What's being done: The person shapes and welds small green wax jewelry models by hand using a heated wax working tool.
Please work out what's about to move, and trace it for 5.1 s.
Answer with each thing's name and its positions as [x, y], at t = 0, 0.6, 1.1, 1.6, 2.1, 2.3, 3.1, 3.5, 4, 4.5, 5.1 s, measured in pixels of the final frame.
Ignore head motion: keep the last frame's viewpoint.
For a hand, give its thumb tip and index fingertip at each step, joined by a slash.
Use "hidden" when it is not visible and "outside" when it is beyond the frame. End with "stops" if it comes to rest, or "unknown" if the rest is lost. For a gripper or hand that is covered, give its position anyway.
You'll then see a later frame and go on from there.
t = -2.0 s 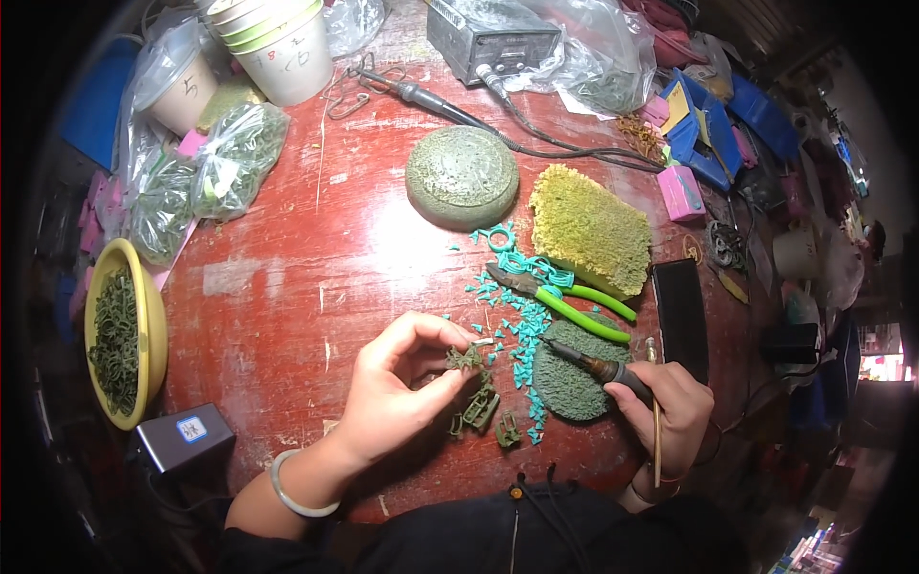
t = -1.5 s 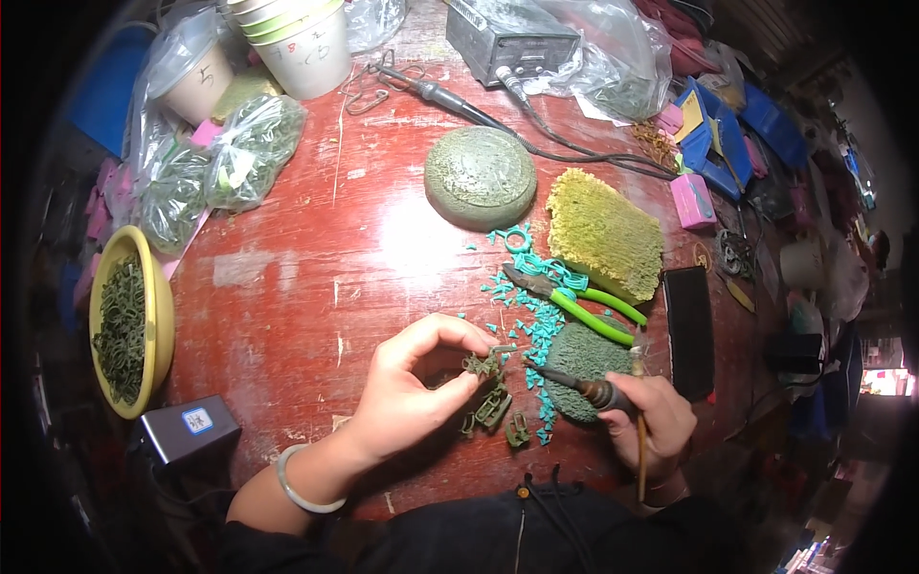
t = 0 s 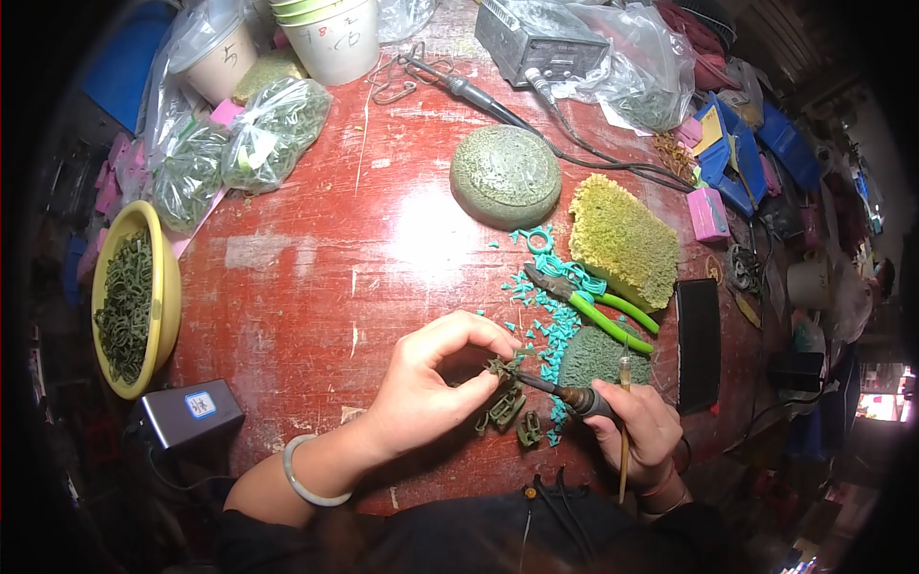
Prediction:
heated wax pen with dark handle: [582, 399] [581, 398] [582, 399] [610, 388] [638, 377] [670, 324] [584, 395] [581, 394] [584, 397] [581, 397] [662, 349]
thin wooden-handled carving tool: [625, 429] [624, 428] [624, 428] [640, 424] [657, 419] [684, 386] [625, 426] [625, 426] [628, 428] [626, 428] [676, 406]

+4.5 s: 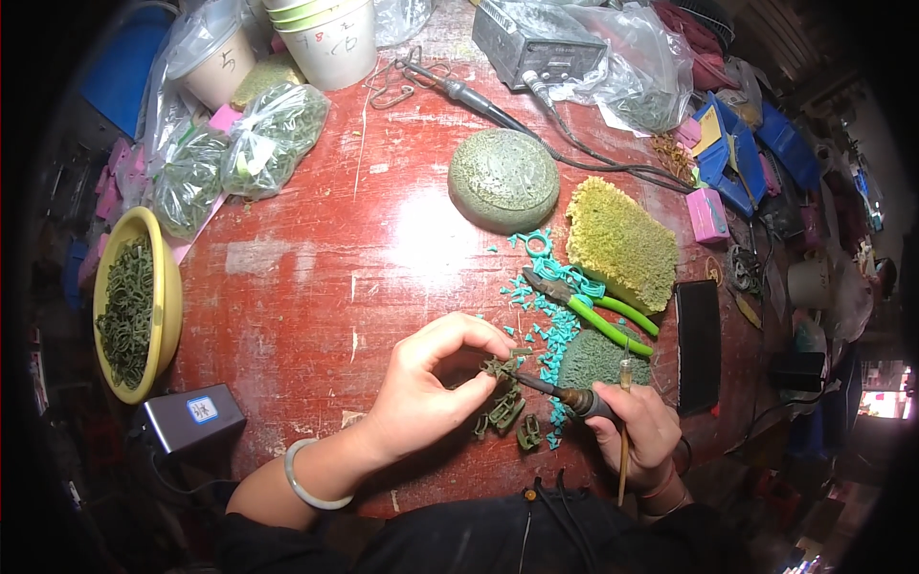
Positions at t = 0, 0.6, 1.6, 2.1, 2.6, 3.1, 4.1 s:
heated wax pen with dark handle: [580, 400] [661, 352] [607, 384] [656, 328] [619, 363] [559, 339] [608, 324]
thin wooden-handled carving tool: [625, 430] [675, 408] [638, 425] [669, 387] [650, 411] [607, 399] [646, 396]
small olive-green wax ring model: [500, 369] [500, 369] [493, 344] [474, 338] [489, 362] [506, 387] [478, 361]
left hand: [489, 376]/[503, 352] [483, 379]/[500, 353] [496, 363]/[497, 320] [462, 326]/[486, 315] [495, 385]/[505, 343] [502, 404]/[524, 367] [502, 390]/[501, 353]
right hand: [583, 419]/[599, 384] [661, 368]/[674, 343] [601, 403]/[619, 371] [668, 356]/[671, 327] [601, 386]/[621, 366] [538, 385]/[557, 361] [574, 376]/[595, 339]

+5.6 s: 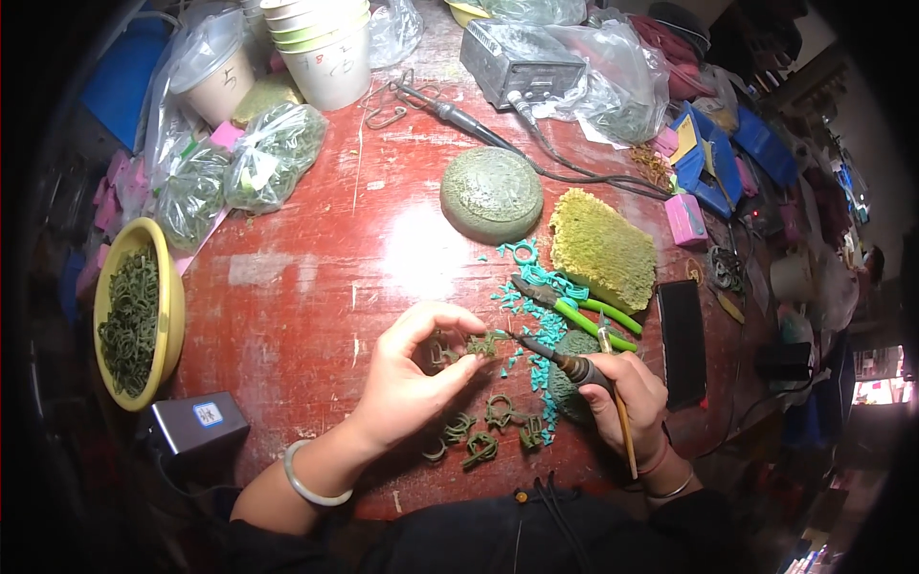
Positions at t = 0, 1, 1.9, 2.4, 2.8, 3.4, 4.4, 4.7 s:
heated wax pen with dark handle: [577, 369] [565, 379] [567, 377] [563, 379] [581, 348] [589, 315] [581, 320] [573, 322]
thin wooden-handled carving tool: [619, 399] [610, 409] [614, 408] [611, 408] [627, 394] [611, 375] [587, 370] [592, 364]
small olive-green wax ring model: [481, 346] [480, 350] [483, 350] [482, 353] [457, 348] hidden hidden hidden
left hand: [473, 360]/[476, 329] [477, 363]/[482, 336] [479, 364]/[481, 338] [479, 364]/[482, 338] [455, 361]/[453, 337] [477, 316]/[474, 289] [498, 280]/[495, 252] [485, 284]/[481, 257]
right hand: [574, 387]/[584, 359] [565, 396]/[576, 366] [567, 395]/[579, 366] [564, 396]/[575, 366] [585, 370]/[598, 347] [594, 345]/[604, 326] [571, 355]/[580, 325] [571, 341]/[580, 323]

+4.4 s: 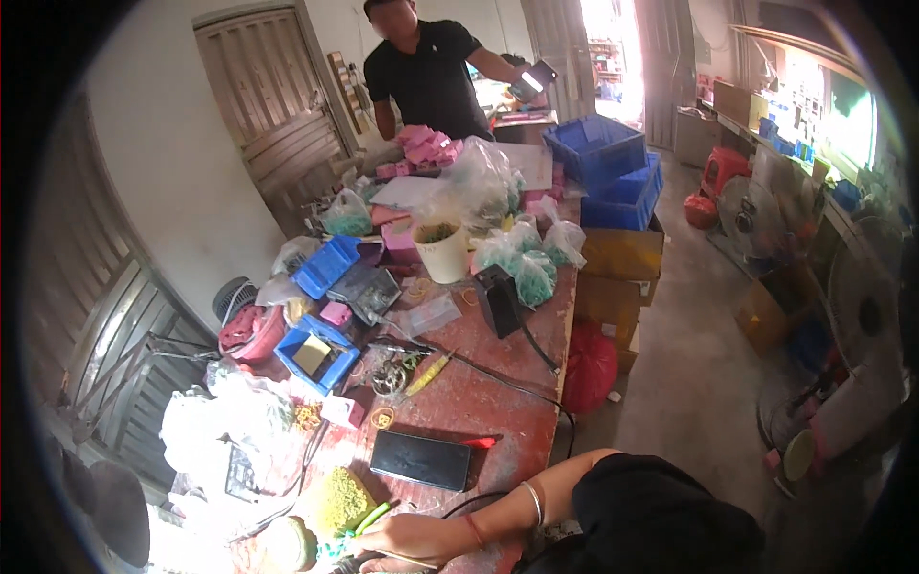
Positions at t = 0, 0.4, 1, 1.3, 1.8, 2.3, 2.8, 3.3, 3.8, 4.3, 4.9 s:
heated wax pen with dark handle: [352, 552] [360, 551] [357, 552] [357, 554] [363, 551] [373, 505] [402, 572] [404, 571] [407, 571] [380, 562] [384, 556]
thin wooden-handled carving tool: [396, 554] [401, 544] [399, 540] [400, 540] [400, 544] [408, 507] [423, 559] [425, 556] [427, 557] [423, 547] [417, 543]
left hand: [344, 563]/[327, 557] [347, 569]/[330, 563] [346, 572]/[330, 565] outside/[332, 570] outside outside outside outside outside outside outside
right hand: [369, 568]/[361, 550] [368, 559]/[368, 543] [368, 556]/[370, 542] [369, 559]/[370, 543] [375, 556]/[365, 545] [386, 508]/[371, 498] outside/[402, 564] outside/[406, 561] outside/[408, 561] [390, 566]/[387, 552] [377, 539]/[377, 528]

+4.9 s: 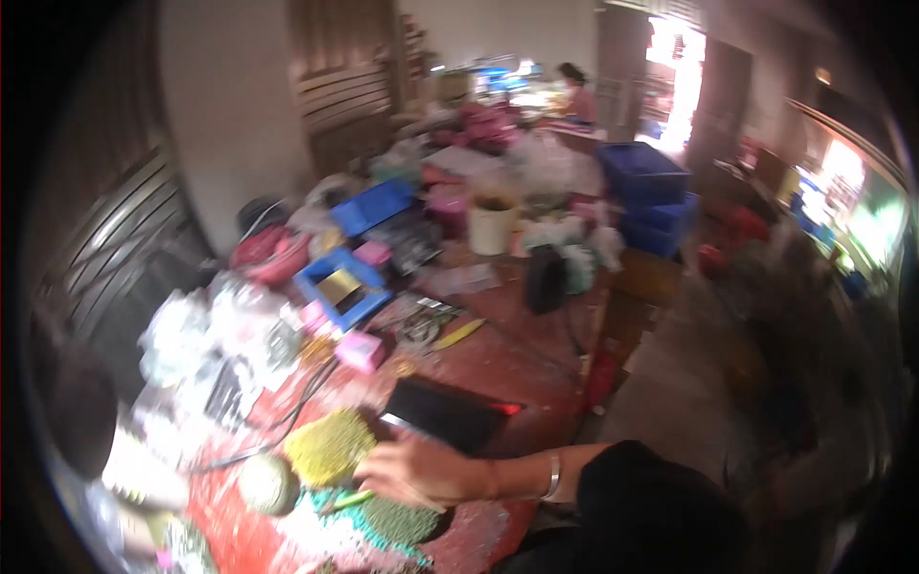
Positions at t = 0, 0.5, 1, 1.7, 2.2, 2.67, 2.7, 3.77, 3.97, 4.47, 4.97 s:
heated wax pen with dark handle: [378, 508] [384, 503] [396, 525] [389, 467] [386, 424] [396, 522] stops
thin wooden-handled carving tool: [423, 496] [420, 491] [429, 510] [430, 464] [432, 431] [427, 509] stops
left hand: [328, 561]/[315, 556] [354, 567]/[335, 550] stops
right hand: [372, 488]/[373, 475] [394, 512]/[390, 494] [408, 532]/[399, 514] unknown

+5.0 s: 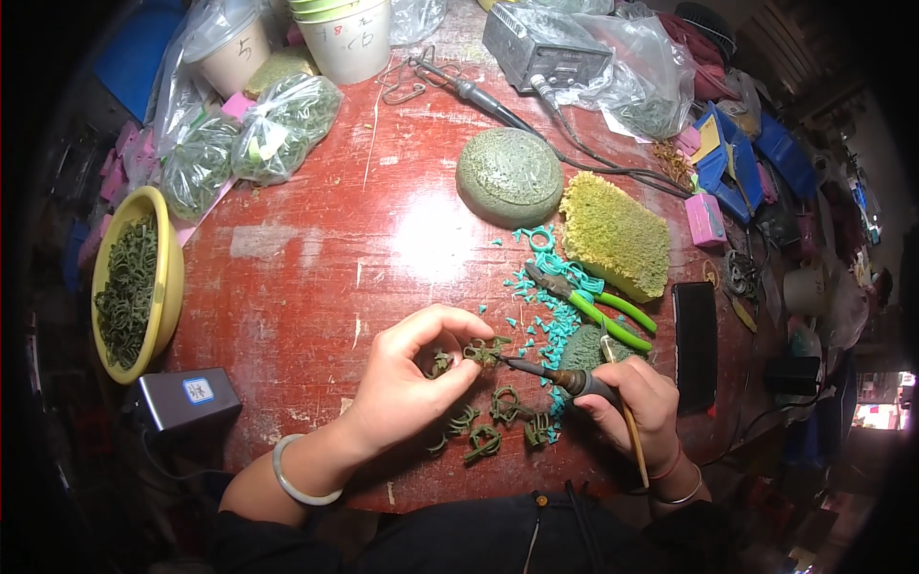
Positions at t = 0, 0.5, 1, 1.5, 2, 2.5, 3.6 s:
heated wax pen with dark handle: [576, 382] [672, 306] [579, 383] [577, 384] [574, 385] [575, 385] [589, 363]
thin wooden-handled carving tool: [627, 412] [691, 367] [629, 413] [626, 415] [622, 416] [624, 416] [630, 420]
small olive-green wax ring model: [482, 352] [487, 354] [483, 357] [487, 360] [486, 361] [488, 362] [447, 339]
left hand: [474, 364]/[484, 331] [472, 369]/[484, 339] [468, 367]/[483, 338] [472, 371]/[486, 342] [477, 369]/[489, 338] [473, 373]/[490, 343] [446, 344]/[446, 317]
right hand: [575, 401]/[594, 384] [667, 329]/[679, 320] [577, 402]/[598, 379] [573, 404]/[593, 379] [572, 405]/[592, 381] [571, 404]/[592, 382] [588, 379]/[609, 357]

